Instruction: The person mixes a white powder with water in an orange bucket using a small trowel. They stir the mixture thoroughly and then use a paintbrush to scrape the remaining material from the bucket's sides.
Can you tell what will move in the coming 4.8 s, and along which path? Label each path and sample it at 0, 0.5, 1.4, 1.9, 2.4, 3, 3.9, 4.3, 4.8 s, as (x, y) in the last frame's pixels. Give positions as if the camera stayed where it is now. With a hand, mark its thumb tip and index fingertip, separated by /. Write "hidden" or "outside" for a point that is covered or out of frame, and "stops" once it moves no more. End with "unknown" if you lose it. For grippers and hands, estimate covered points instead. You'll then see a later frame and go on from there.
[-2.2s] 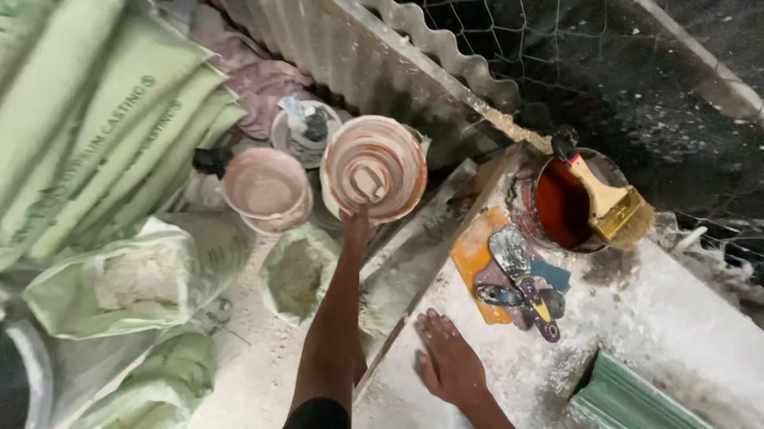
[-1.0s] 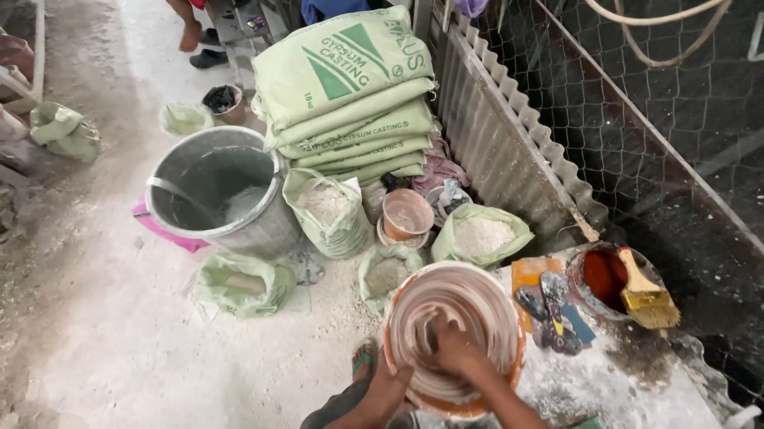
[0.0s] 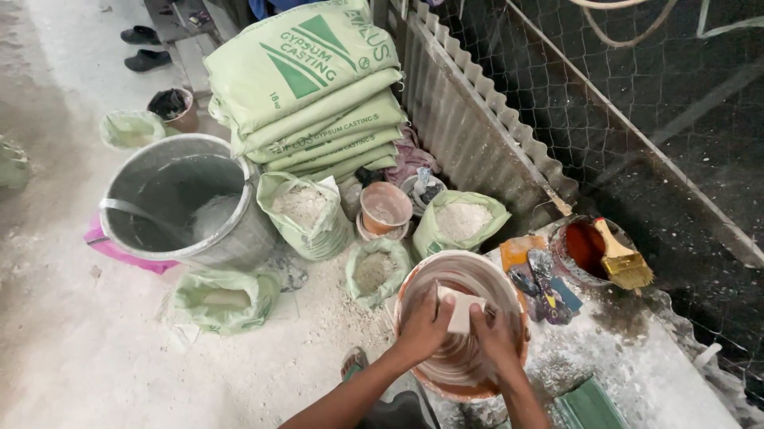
white plastic scoop: (460, 310) (454, 309) (448, 307) (449, 316) (459, 314) (433, 310) (448, 283) stops
purple-handled putty knife: (546, 286) (546, 286) (546, 286) (539, 276) (516, 294) (423, 278) (415, 286) (417, 303) (392, 280)
left hand: (448, 300)/(439, 284) (452, 292)/(453, 306) (465, 316)/(436, 292) (467, 311)/(453, 292) (477, 311)/(476, 300) (427, 310)/(411, 286) (415, 333)/(405, 298) (408, 340)/(402, 318) (403, 329)/(397, 309)
right hand: (475, 309)/(482, 304) (474, 299)/(457, 296) (469, 339)/(466, 335) (526, 303)/(549, 288) (504, 311)/(521, 286) (445, 332)/(454, 297) (442, 304)/(472, 283) (449, 306)/(470, 280) (446, 306)/(475, 286)

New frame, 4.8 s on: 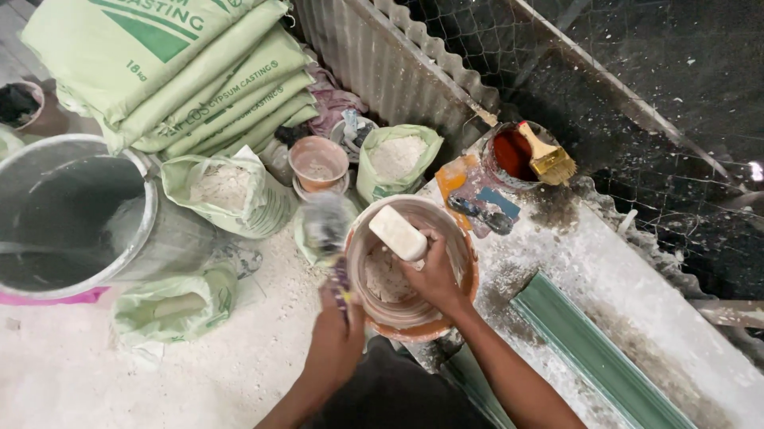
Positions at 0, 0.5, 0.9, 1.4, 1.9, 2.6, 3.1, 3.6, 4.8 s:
orange bucket: (408, 267) (408, 267) (408, 267) (408, 267) (408, 267) (408, 267) (408, 267) (410, 273) (381, 275)
white plastic scoop: (398, 234) (402, 242) (405, 235) (400, 246) (398, 251) (530, 231) (519, 264) (513, 270) (513, 270)
purple-handled putty knife: (333, 256) (325, 232) (331, 234) (294, 209) (352, 272) (474, 287) (501, 315) hidden (428, 315)
left hand: (358, 303)/(347, 284) (333, 286)/(326, 261) (348, 275)/(350, 266) (305, 262)/(314, 264) (351, 307)/(343, 288) (468, 335)/(452, 285) (463, 378)/(487, 338) (446, 381)/(448, 355) (331, 264)/(327, 235)
right hand: (398, 261)/(421, 232) (410, 251)/(435, 216) (425, 222)/(398, 231) (422, 237)/(413, 223) (405, 268)/(415, 229) (546, 211)/(560, 213) (532, 239)/(537, 258) (475, 258)/(483, 234) (421, 224)/(415, 202)

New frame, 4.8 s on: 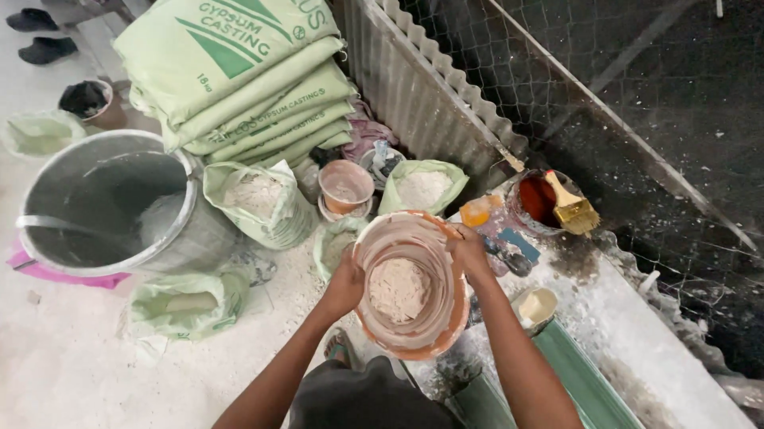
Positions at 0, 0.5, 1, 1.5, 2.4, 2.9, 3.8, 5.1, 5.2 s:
orange bucket: (408, 285) (411, 271) (413, 274) (418, 266) (404, 268) (415, 275) (420, 272) (416, 263) (416, 263)
purple-handled putty knife: (473, 310) (473, 310) (473, 310) (473, 310) (473, 310) (473, 310) (473, 310) (422, 235) (432, 233)
left hand: (361, 269)/(360, 242) (354, 211)/(354, 208) (372, 248)/(373, 232) (384, 226)/(359, 197) (351, 272)/(345, 243) (399, 245)/(391, 222) (369, 272)/(363, 242) (425, 251)/(421, 243) (435, 248)/(429, 239)
right hand: (447, 249)/(443, 226) (456, 280)/(467, 262) (454, 275)/(464, 247) (464, 261)/(467, 245) (455, 254)/(467, 232) (442, 268)/(461, 242) (469, 304)/(471, 292) (492, 245)/(485, 237) (477, 243)/(467, 240)

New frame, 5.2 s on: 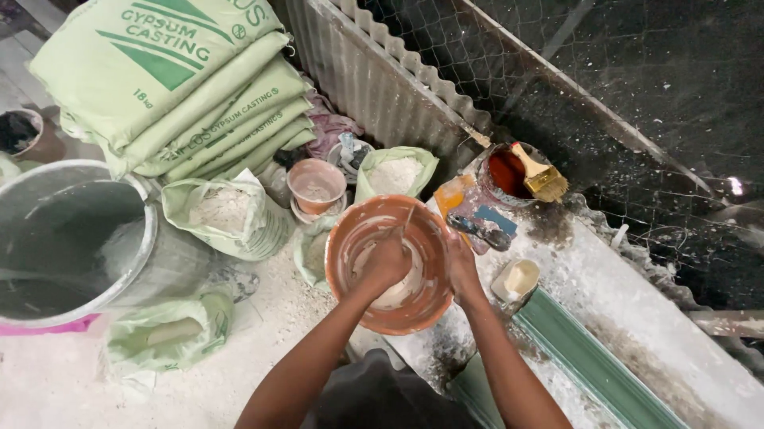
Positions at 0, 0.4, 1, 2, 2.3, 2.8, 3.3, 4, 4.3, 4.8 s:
orange bucket: (393, 263) (387, 264) (386, 273) (381, 272) (377, 277) (380, 273) (387, 282) (385, 307) (385, 302) (396, 304)
purple-handled putty knife: (403, 231) (418, 255) (403, 243) (370, 239) (406, 280) (415, 285) (425, 291) (425, 302) (422, 297) (417, 314)
left hand: (410, 243)/(402, 235) (420, 269)/(421, 266) (411, 264)/(408, 260) (374, 250)/(369, 259) (413, 286)/(409, 290) (394, 268)/(386, 265) (413, 307)/(415, 306) (420, 313)/(419, 315) (399, 301)/(399, 301) (409, 319)/(410, 320)
right hand: (451, 234)/(440, 230) (443, 230)/(433, 223) (438, 225)/(429, 224) (425, 225)/(416, 221) (425, 224)/(421, 215) (452, 252)/(440, 243) (445, 239)/(438, 234) (459, 230)/(421, 243) (455, 265)/(438, 259) (448, 256)/(438, 250)

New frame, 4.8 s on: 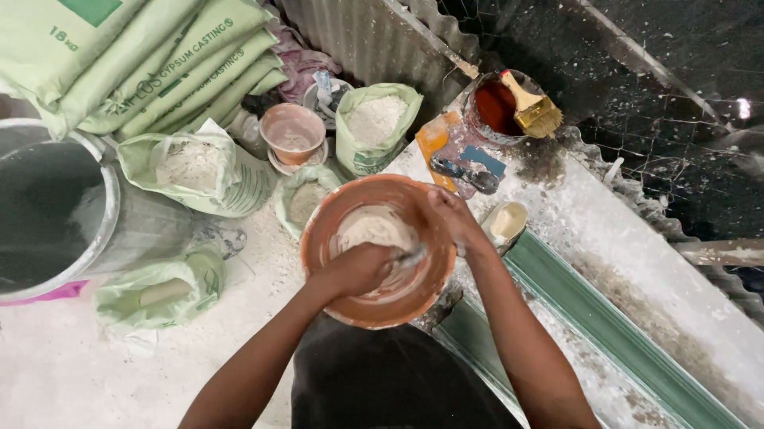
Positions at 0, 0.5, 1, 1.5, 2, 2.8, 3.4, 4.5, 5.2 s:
orange bucket: (378, 250) (383, 242) (388, 244) (397, 234) (408, 236) (386, 239) (378, 240) (380, 242) (383, 245)
purple-handled putty knife: (403, 259) (428, 282) (405, 300) (422, 302) (425, 266) (412, 265) (400, 279) (387, 276) (370, 248)
left hand: (391, 265)/(393, 266) (436, 241)/(428, 261) (421, 285)/(410, 293) (457, 290)/(437, 291) (431, 270)/(419, 273) (415, 255)/(410, 261) (411, 251)/(406, 254) (408, 251)/(399, 250) (406, 236)/(399, 241)
right hand: (430, 197)/(421, 192) (412, 185)/(397, 176) (407, 187)/(395, 182) (409, 176)/(399, 172) (402, 184)/(389, 177) (374, 182)/(366, 181) (356, 183)/(355, 183) (353, 188)/(350, 187) (352, 197)/(348, 196)

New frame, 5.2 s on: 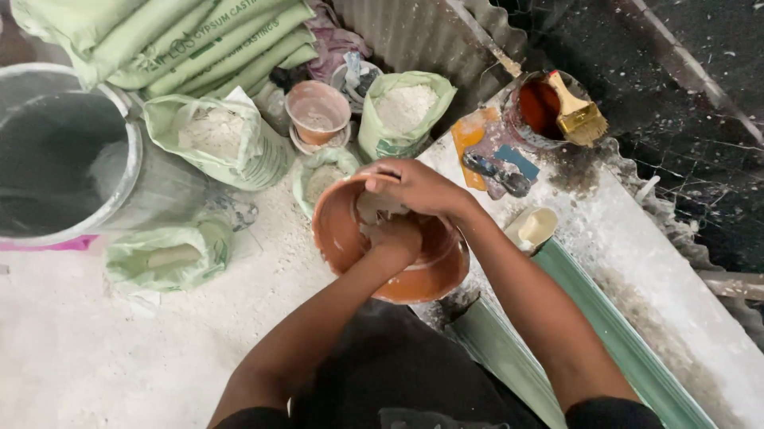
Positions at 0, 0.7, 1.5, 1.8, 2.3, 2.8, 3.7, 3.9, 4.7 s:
orange bucket: (390, 236) (378, 236) (368, 238) (365, 235) (369, 238) (370, 229) (367, 222) (366, 221) (356, 221)
purple-handled putty knife: (373, 237) (357, 205) hidden hidden (320, 215) (316, 207) (357, 225) (379, 270) (311, 222)
left hand: (412, 228)/(403, 233) (375, 226)/(376, 233) (376, 223)/(375, 220) (377, 227)/(367, 223) (352, 200)/(347, 210) (342, 196)/(349, 194) (344, 234)/(337, 233) (374, 281)/(364, 282) (324, 223)/(327, 210)
right hand: (364, 183)/(359, 181) (365, 182)/(370, 183) (355, 172)/(353, 170) (355, 173)/(349, 169) (358, 170)/(353, 170) (352, 157)/(347, 157) (354, 151)/(350, 150) (366, 151)/(360, 150) (353, 152)/(349, 149)

